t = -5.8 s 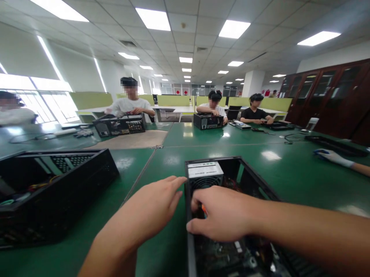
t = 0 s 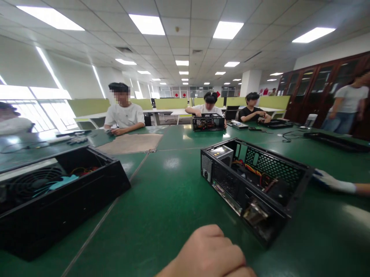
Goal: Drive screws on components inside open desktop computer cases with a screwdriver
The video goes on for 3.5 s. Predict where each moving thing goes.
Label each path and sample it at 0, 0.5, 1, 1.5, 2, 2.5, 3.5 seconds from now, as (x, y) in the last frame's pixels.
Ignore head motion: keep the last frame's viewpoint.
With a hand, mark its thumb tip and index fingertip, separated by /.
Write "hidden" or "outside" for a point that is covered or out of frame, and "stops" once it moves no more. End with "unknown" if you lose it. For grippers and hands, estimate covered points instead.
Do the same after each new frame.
orange-handled screwdriver: hidden hidden (324, 275) (208, 194) (206, 198) (207, 198) (201, 205)
black computer case with yellow-logo fan: (254, 185) (256, 183) (244, 213) (200, 258) (194, 244) stops
left hand: outside/(243, 273) (247, 173)/(244, 182) (211, 196)/(196, 207) (140, 238)/(144, 255) (152, 231)/(146, 252) (154, 233)/(147, 251) (154, 230)/(144, 249)

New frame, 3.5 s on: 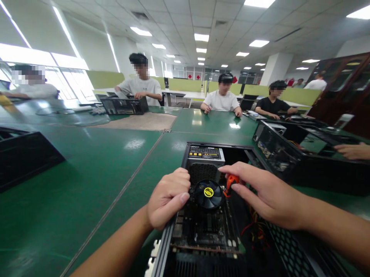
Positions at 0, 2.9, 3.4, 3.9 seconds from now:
orange-handled screwdriver: (231, 183) (171, 230) (212, 223) (263, 214)
black computer case with open side frame: (306, 158) (306, 158) (306, 158) (293, 186)
right hand: (234, 187)/(219, 173) (164, 215)/(166, 205) unknown

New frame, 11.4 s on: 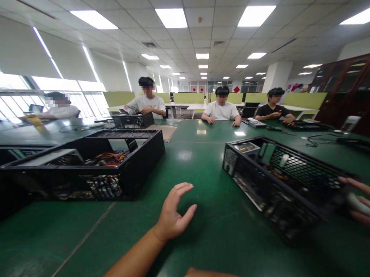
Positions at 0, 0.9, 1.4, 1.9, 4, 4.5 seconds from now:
orange-handled screwdriver: hidden hidden hidden (271, 180) (213, 179) (212, 180)
black computer case with blue-logo fan: (280, 185) (243, 188) (228, 227) stops
left hand: (191, 207)/(192, 191) (215, 204)/(196, 208) (185, 251)/(182, 242) (192, 211)/(218, 189) unknown
right hand: outside (272, 274)/outside unknown

